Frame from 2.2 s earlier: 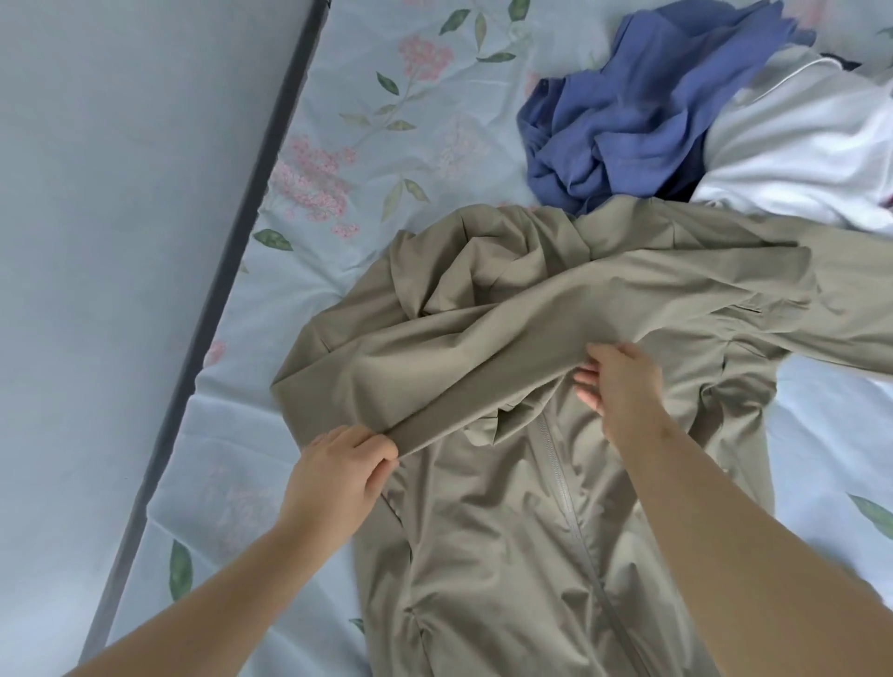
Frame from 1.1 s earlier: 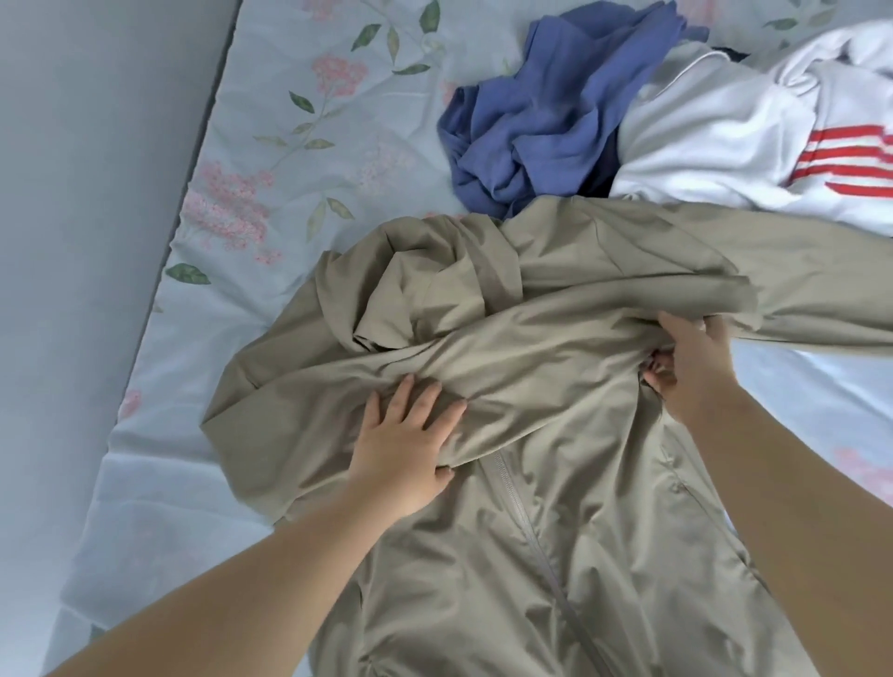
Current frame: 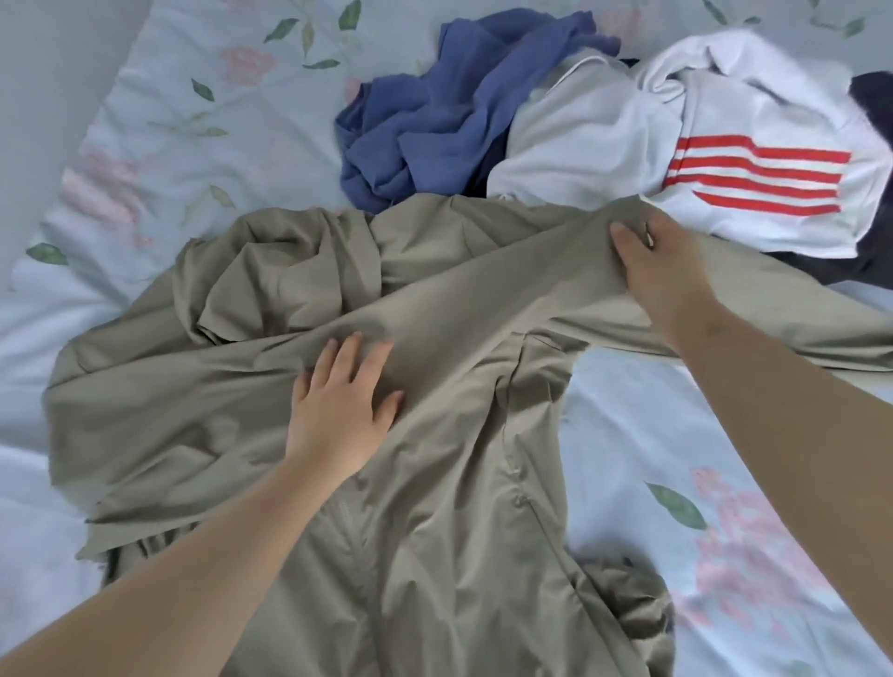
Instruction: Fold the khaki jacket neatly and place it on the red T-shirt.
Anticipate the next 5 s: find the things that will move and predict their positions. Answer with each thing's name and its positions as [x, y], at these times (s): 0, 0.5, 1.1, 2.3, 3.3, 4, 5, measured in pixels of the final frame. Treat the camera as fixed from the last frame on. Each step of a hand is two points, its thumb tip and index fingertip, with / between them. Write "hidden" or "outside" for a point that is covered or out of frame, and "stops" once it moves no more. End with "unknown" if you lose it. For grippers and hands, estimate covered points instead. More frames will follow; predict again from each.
khaki jacket: [356, 461] [383, 395] [418, 460] [314, 482] [327, 472] [351, 516] [390, 652]
left hand: [396, 386]/[381, 334] [531, 379]/[524, 325] [320, 277]/[368, 271] [56, 460]/[47, 435] [70, 487]/[66, 454] [216, 668]/[167, 666] outside
right hand: [616, 225]/[611, 225] [738, 349]/[730, 360] [572, 292]/[533, 211] [517, 359]/[533, 318] [535, 290]/[538, 279] [518, 675]/[558, 599] outside

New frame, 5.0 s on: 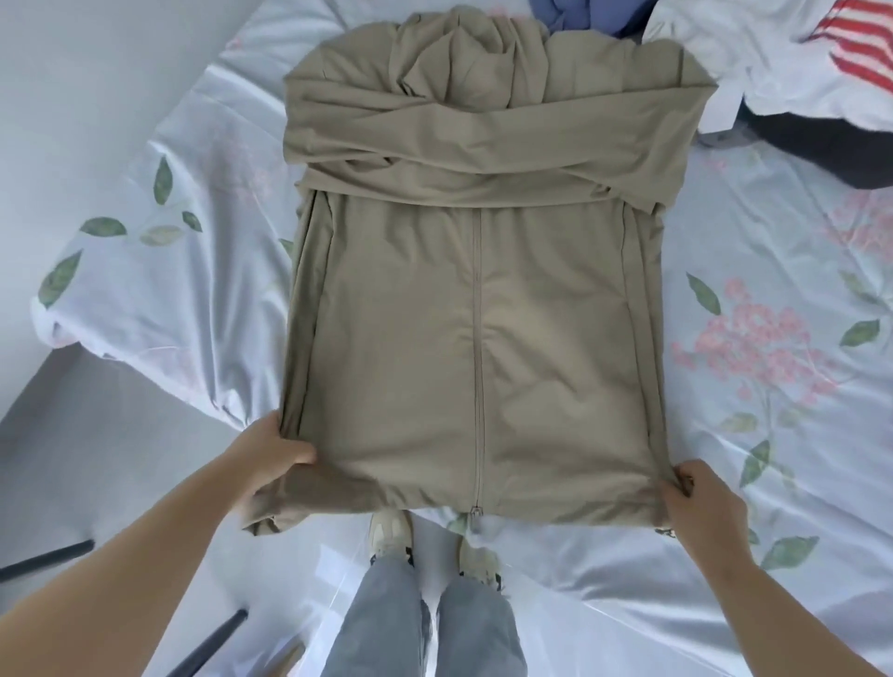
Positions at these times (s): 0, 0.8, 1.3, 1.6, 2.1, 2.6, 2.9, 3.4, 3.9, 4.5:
khaki jacket: [477, 272] [484, 283] [489, 259] [494, 229] [493, 224] [497, 230] [503, 261] [540, 340] [553, 349] [504, 219]
left hand: [315, 456]/[307, 436] [401, 498]/[431, 448] [399, 394]/[412, 399] [455, 431]/[459, 342] [424, 411]/[434, 366] [395, 448]/[427, 396] [294, 516]/[335, 476] [291, 516]/[329, 509] [380, 516]/[344, 471] [338, 107]/[348, 120]
right hand: [667, 484]/[671, 487] [571, 548]/[551, 471] [601, 413]/[600, 412] [569, 359]/[621, 389] [551, 356]/[614, 381] [595, 409]/[627, 414] [661, 460]/[627, 457] [783, 562]/[805, 611] [740, 524]/[822, 528] [684, 116]/[684, 128]

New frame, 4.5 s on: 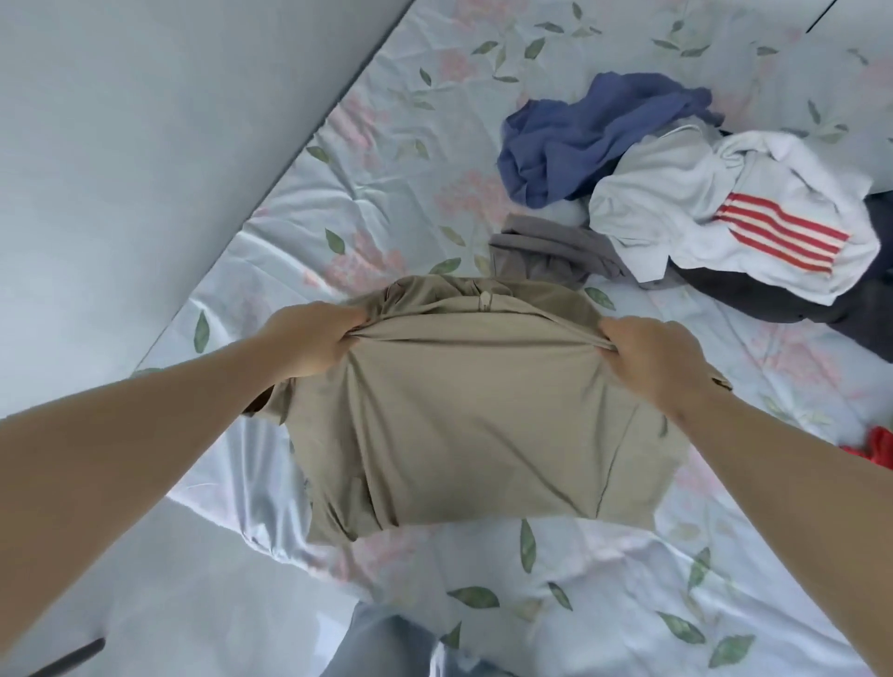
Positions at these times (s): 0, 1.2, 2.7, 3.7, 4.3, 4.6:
khaki jacket: [481, 405] [472, 387] [471, 379] [479, 382] [469, 390] [483, 398]
left hand: [356, 325]/[362, 325] [318, 504]/[326, 505] [474, 405]/[454, 373] [472, 329]/[461, 275] [456, 333]/[458, 318] [472, 342]/[469, 329]
right hand: [607, 334]/[609, 338] [460, 471]/[462, 444] [635, 406]/[645, 415] [577, 461]/[567, 495] [452, 461]/[456, 454] [516, 475]/[523, 463]

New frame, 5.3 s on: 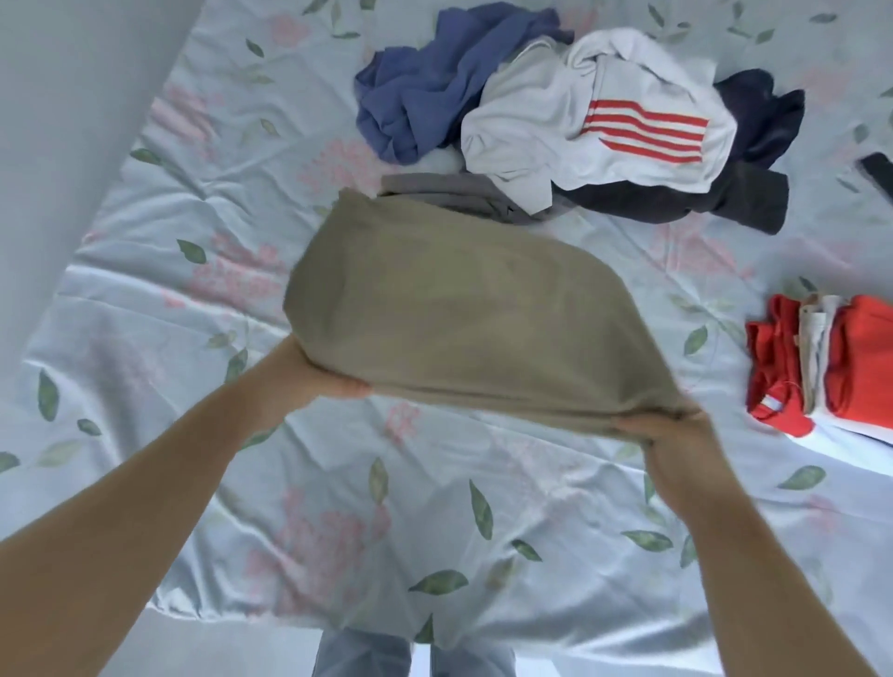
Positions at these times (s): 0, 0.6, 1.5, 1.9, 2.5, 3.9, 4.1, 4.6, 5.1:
khaki jacket: [474, 314] [464, 448] [445, 460] [451, 468] [451, 455] [665, 487] [746, 519] [753, 524] [765, 556]
left hand: [372, 399]/[377, 345] [393, 432]/[363, 410] [375, 366]/[378, 363] [373, 368]/[367, 377] [370, 377]/[349, 358] [629, 404]/[620, 402] [723, 443]/[710, 442] [763, 529]/[708, 484] [784, 449]/[706, 415]
right hand: [609, 434]/[608, 395] [563, 433]/[585, 429] [505, 363]/[525, 391] [510, 395]/[514, 389] [576, 364]/[567, 368] [855, 509]/[850, 514] outside outside outside

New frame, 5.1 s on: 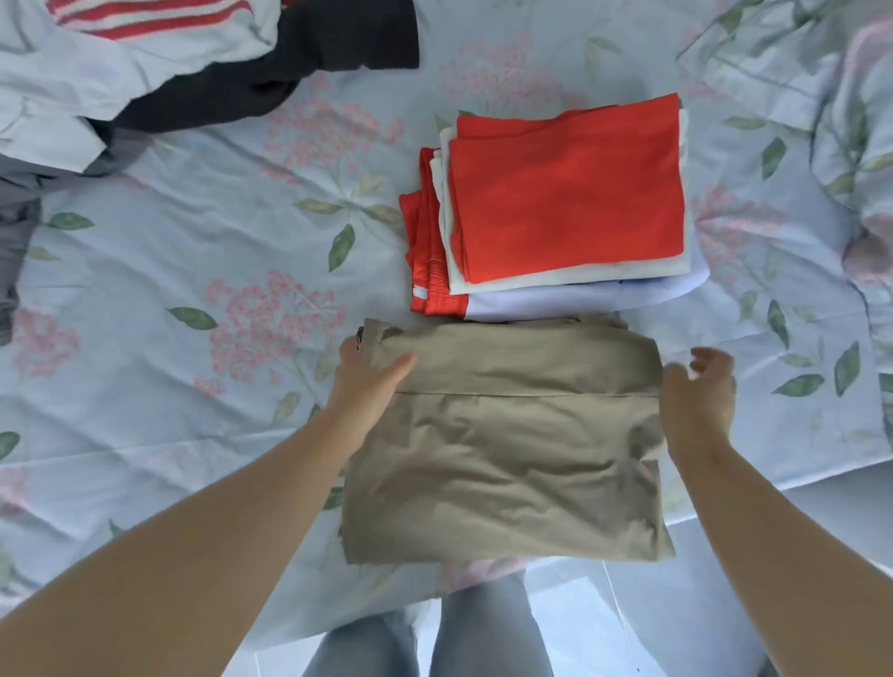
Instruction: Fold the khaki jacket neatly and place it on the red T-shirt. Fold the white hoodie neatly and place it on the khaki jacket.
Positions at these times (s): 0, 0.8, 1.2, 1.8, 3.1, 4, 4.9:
khaki jacket: [505, 444] [502, 461] [502, 461] [502, 461] [519, 293] [437, 311] [437, 311]
stack of folded clothes with red T-shirt: [561, 202] [553, 204] [587, 164] [502, 455] [505, 177] [546, 152] [546, 152]
left hand: [418, 349]/[362, 335] [498, 193]/[461, 215] [485, 138]/[445, 148] [427, 453]/[355, 416] [451, 210]/[376, 137] [286, 251]/[270, 203] [131, 290]/[77, 240]
right hand: [672, 361]/[694, 350] [633, 167]/[630, 200] [738, 92]/[698, 131] [584, 443]/[613, 435] [624, 156]/[650, 84] [367, 212]/[370, 181] [105, 95]/[56, 9]

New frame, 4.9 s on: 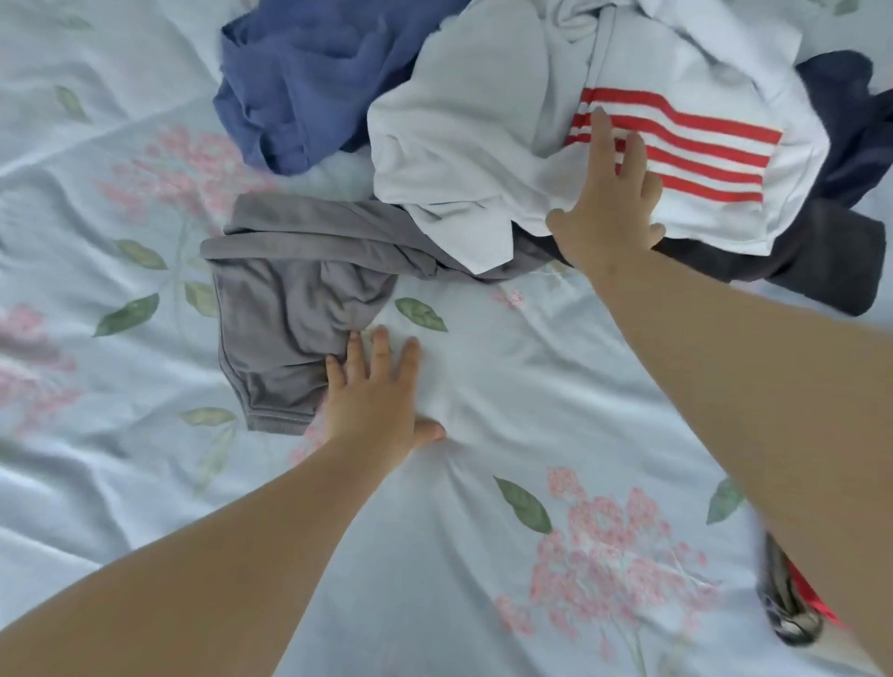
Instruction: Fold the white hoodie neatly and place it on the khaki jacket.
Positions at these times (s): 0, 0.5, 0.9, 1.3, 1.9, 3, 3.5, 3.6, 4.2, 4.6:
white hoodie with red stripes: [593, 126] [609, 159] [808, 372] hidden hidden hidden hidden hidden hidden hidden
left hand: [440, 412]/[407, 325] [449, 356]/[408, 333] [642, 404]/[629, 384] unknown
right hand: [564, 215]/[587, 121] [610, 250]/[627, 248] outside unknown

